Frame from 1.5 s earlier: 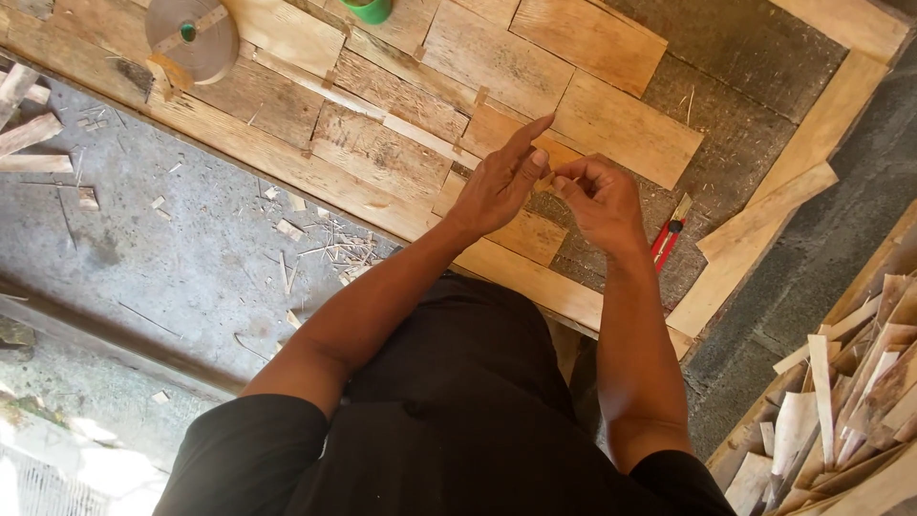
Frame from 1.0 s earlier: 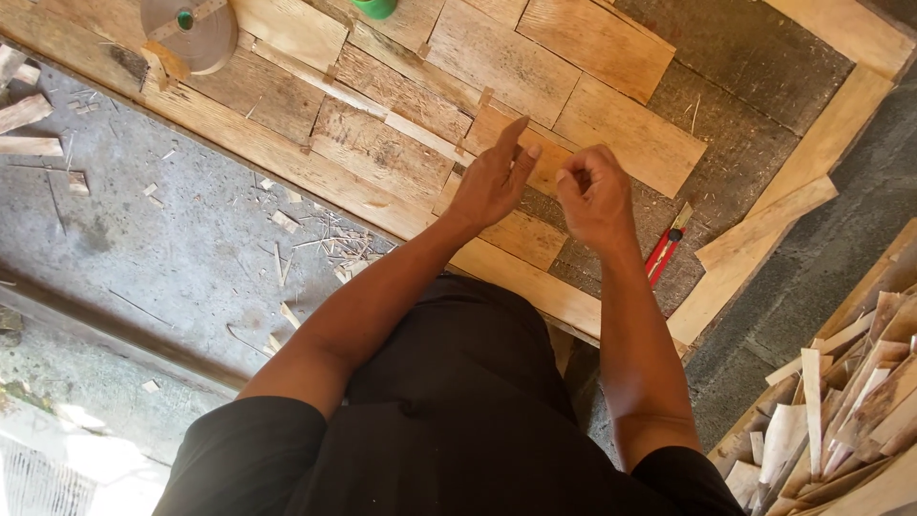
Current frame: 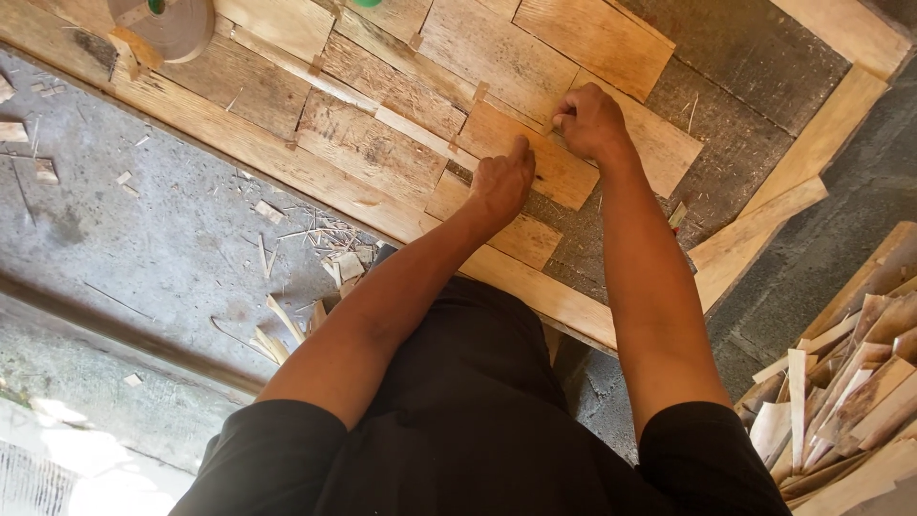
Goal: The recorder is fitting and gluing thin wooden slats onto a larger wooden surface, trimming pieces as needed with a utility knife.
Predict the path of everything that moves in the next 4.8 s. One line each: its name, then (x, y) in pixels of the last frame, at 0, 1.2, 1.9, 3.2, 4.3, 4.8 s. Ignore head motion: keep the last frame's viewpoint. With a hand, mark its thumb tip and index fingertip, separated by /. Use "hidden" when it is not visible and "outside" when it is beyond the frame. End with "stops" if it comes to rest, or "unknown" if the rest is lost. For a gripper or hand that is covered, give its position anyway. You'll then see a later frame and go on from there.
left hand: (514, 178)/(519, 152) (521, 172)/(530, 131) (521, 171)/(526, 135) (534, 167)/(527, 133) (520, 161)/(525, 133) (522, 158)/(531, 127)

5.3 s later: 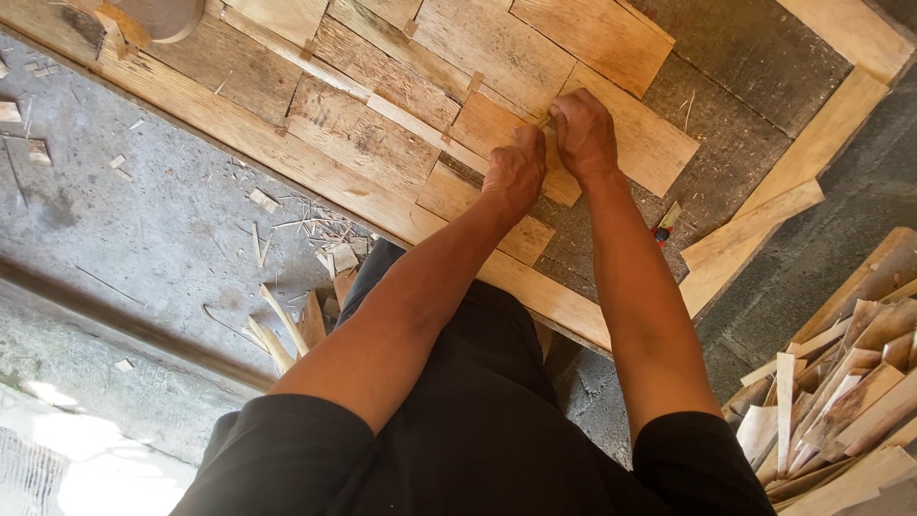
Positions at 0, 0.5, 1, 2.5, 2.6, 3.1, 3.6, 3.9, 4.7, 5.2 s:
small strip of brown tape: hidden hidden hidden (506, 166) (509, 169) (509, 173) (568, 116) (624, 73) (592, 54) (589, 53)
left hand: (524, 161)/(527, 128) (531, 164)/(535, 123) (534, 178)/(524, 139) (471, 123)/(469, 62) (476, 126)/(475, 63) (492, 132)/(481, 75) (510, 133)/(507, 122) (538, 133)/(525, 95) (548, 102)/(557, 63) (558, 114)/(582, 74)
right hand: (556, 108)/(555, 107) (538, 116)/(572, 98) (550, 107)/(573, 104) (521, 145)/(508, 155) (513, 156)/(507, 164) (507, 172)/(510, 173) (565, 113)/(572, 116) (629, 63)/(634, 65) (596, 39)/(600, 40) (597, 38)/(599, 39)

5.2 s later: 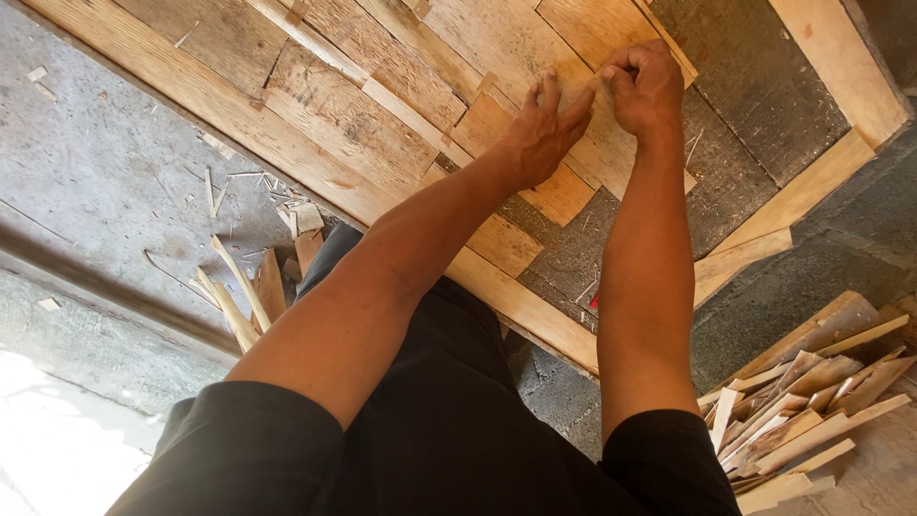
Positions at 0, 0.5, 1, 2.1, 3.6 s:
small strip of brown tape: (596, 82) (596, 83) (594, 82) (589, 79) (587, 99)
left hand: (560, 142)/(588, 105) (558, 146)/(596, 102) (557, 150)/(593, 103) (567, 165)/(585, 101) (314, 292)/(308, 302)
right hand: (607, 70)/(609, 71) (604, 72)/(607, 76) (600, 74)/(604, 77) (587, 68)/(622, 40) (597, 85)/(621, 60)

